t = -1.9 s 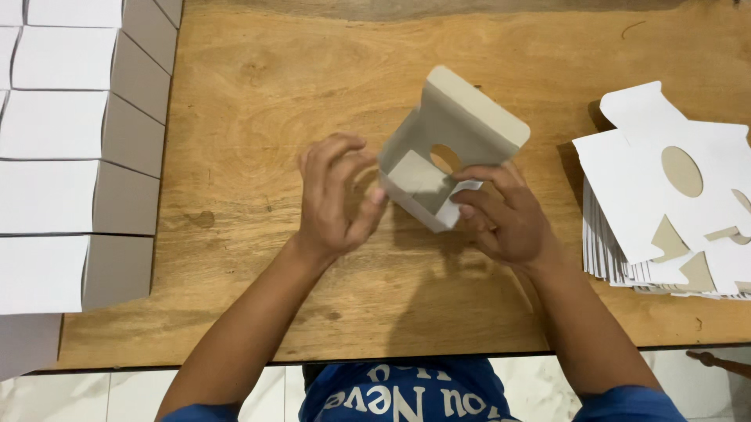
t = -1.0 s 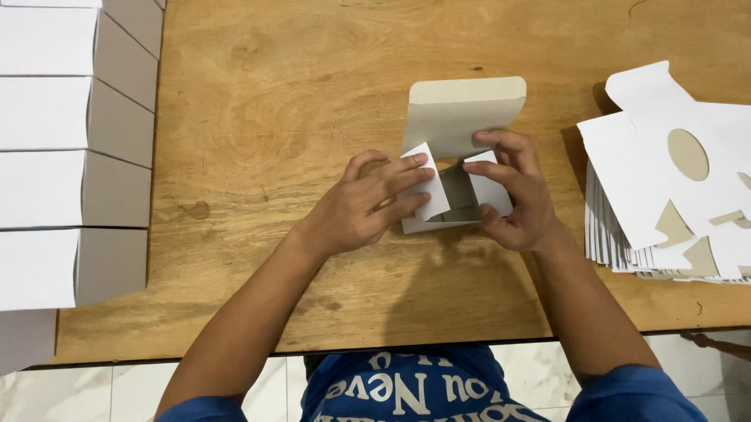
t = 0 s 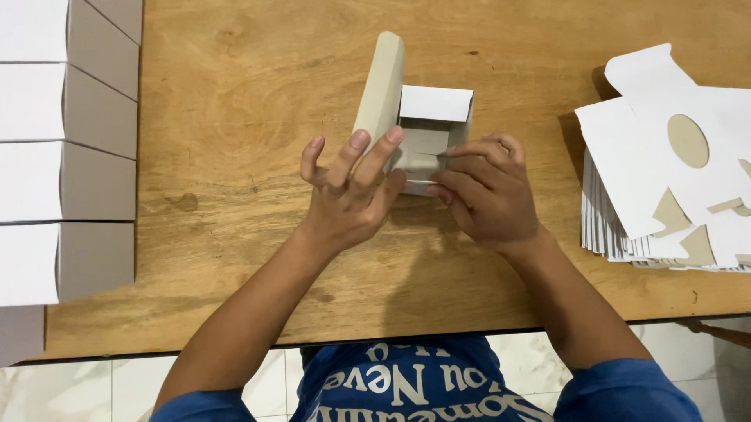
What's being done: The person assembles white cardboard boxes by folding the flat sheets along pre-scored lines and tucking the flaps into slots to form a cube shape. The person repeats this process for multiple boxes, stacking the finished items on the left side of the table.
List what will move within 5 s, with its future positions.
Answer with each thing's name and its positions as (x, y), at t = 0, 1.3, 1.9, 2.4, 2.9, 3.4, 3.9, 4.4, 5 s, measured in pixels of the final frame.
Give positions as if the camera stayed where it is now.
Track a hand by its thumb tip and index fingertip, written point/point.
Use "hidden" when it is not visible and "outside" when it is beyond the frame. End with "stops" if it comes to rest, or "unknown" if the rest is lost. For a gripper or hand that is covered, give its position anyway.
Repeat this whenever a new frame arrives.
white cardboard box: (428, 138) (435, 136) (429, 144) (427, 184) (426, 174) (420, 171) (421, 170) (419, 168) (419, 160)
left hand: (404, 169)/(397, 172) (408, 179)/(390, 175) (403, 190)/(393, 155) (430, 250)/(407, 191) (416, 233)/(412, 169) (409, 225)/(385, 171) (404, 212)/(396, 153) (397, 239)/(397, 167) (401, 195)/(399, 179)
right hand: (428, 183)/(435, 175) (411, 190)/(436, 193) (468, 175)/(469, 123) (445, 188)/(432, 164) (447, 189)/(429, 160) (443, 195)/(434, 153) (476, 229)/(475, 147) (449, 202)/(436, 183) (426, 190)/(428, 181)

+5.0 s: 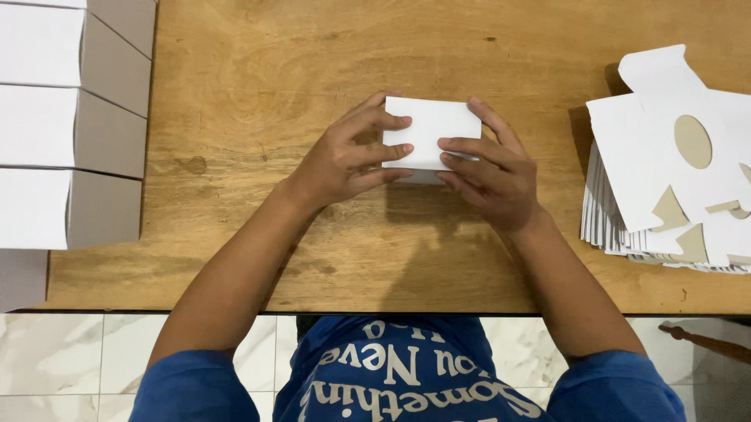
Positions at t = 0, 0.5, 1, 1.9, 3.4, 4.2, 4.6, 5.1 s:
white cardboard box: (432, 137) (430, 129) (430, 130) (442, 138) (448, 135) (447, 117) (408, 124) (348, 161)
left hand: (411, 171)/(411, 155) (413, 168)/(417, 158) (404, 169)/(413, 152) (411, 179)/(409, 107) (420, 172)/(435, 147) (430, 218)/(435, 185) (427, 209)/(444, 199) (401, 207)/(375, 155)
right hand: (437, 167)/(440, 158) (425, 164)/(442, 158) (454, 163)/(438, 154) (442, 179)/(450, 167) (445, 171)/(434, 164) (484, 130)/(464, 118) (456, 170)/(445, 128) (409, 168)/(381, 144)

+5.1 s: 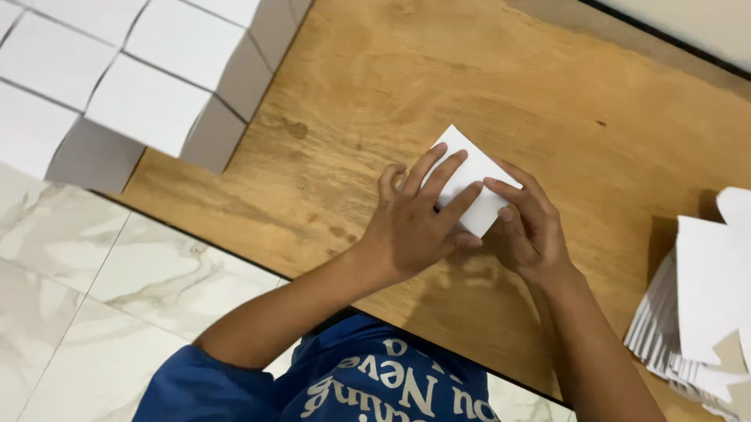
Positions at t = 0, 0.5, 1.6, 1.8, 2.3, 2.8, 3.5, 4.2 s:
white cardboard box: (466, 182) (320, 211) (178, 180) (158, 172) (131, 160) (124, 160) (150, 188) (150, 188)
left hand: (481, 242)/(478, 186) (354, 258)/(338, 230) (189, 246)/(218, 242) (172, 232)/(201, 233) (150, 219)/(179, 225) (144, 219)/(177, 227) (367, 245)/(365, 219) (659, 357)/(679, 321)
right hand: (506, 210)/(486, 179) (362, 215)/(326, 200) (204, 212)/(174, 191) (191, 199)/(165, 189) (162, 188)/(137, 178) (149, 187)/(124, 179) (373, 234)/(366, 209) (709, 354)/(718, 357)

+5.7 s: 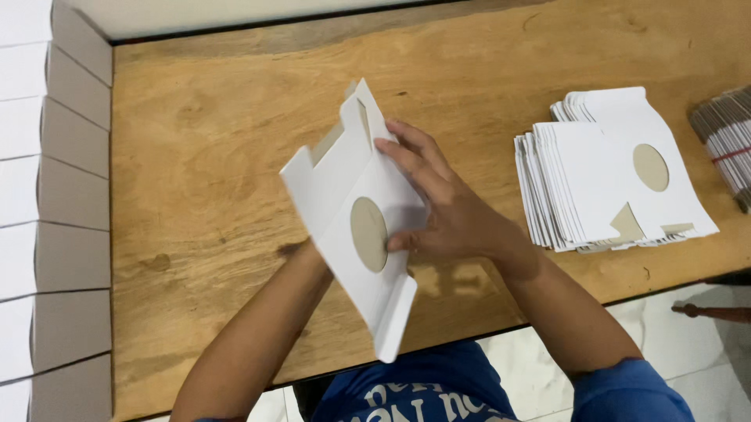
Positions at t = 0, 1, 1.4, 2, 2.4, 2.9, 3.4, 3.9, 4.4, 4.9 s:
white cardboard box blank with oval hole: (358, 217) (379, 197) (379, 197) (388, 188) (379, 187) (376, 189) (382, 191) (384, 206) (399, 213) (398, 219)
left hand: (378, 168)/(398, 161) (356, 208)/(342, 167) (358, 209)/(341, 168) (357, 196)/(328, 145) (351, 180)/(307, 136) (339, 178)/(317, 137) (361, 179)/(337, 156) (380, 187)/(364, 137) (413, 219)/(406, 170) (415, 229)/(407, 173)
right hand: (389, 249)/(379, 144) (370, 201)/(426, 124) (367, 202)/(428, 117) (382, 194)/(442, 110) (371, 190)/(435, 108) (373, 201)/(403, 131) (381, 184)/(393, 147) (384, 189)/(408, 126) (405, 190)/(404, 168) (421, 179)/(418, 178)

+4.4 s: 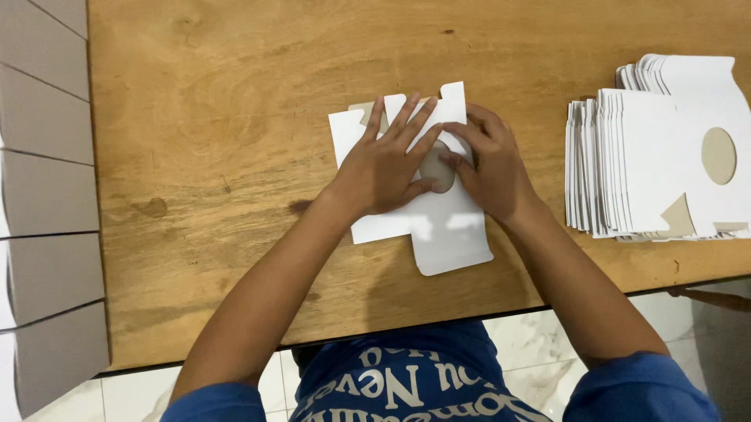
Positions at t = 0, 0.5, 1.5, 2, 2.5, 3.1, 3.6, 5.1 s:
white cardboard box blank with oval hole: (420, 173) (417, 175) (405, 177) (406, 173) (412, 171) (425, 186) (432, 151) (430, 169)
left hand: (444, 186)/(442, 128) (446, 199)/(442, 132) (342, 157)/(351, 142) (344, 154)/(353, 137) (339, 148)/(339, 123) (417, 199)/(370, 89) (412, 155)/(393, 5) (449, 143)/(355, 83)
right hand: (438, 151)/(440, 125) (457, 141)/(453, 138) (355, 160)/(355, 160) (347, 207)/(360, 208) (451, 148)/(466, 113) (464, 159)/(451, 120) (528, 96)/(500, 44) (459, 66)/(420, 48)

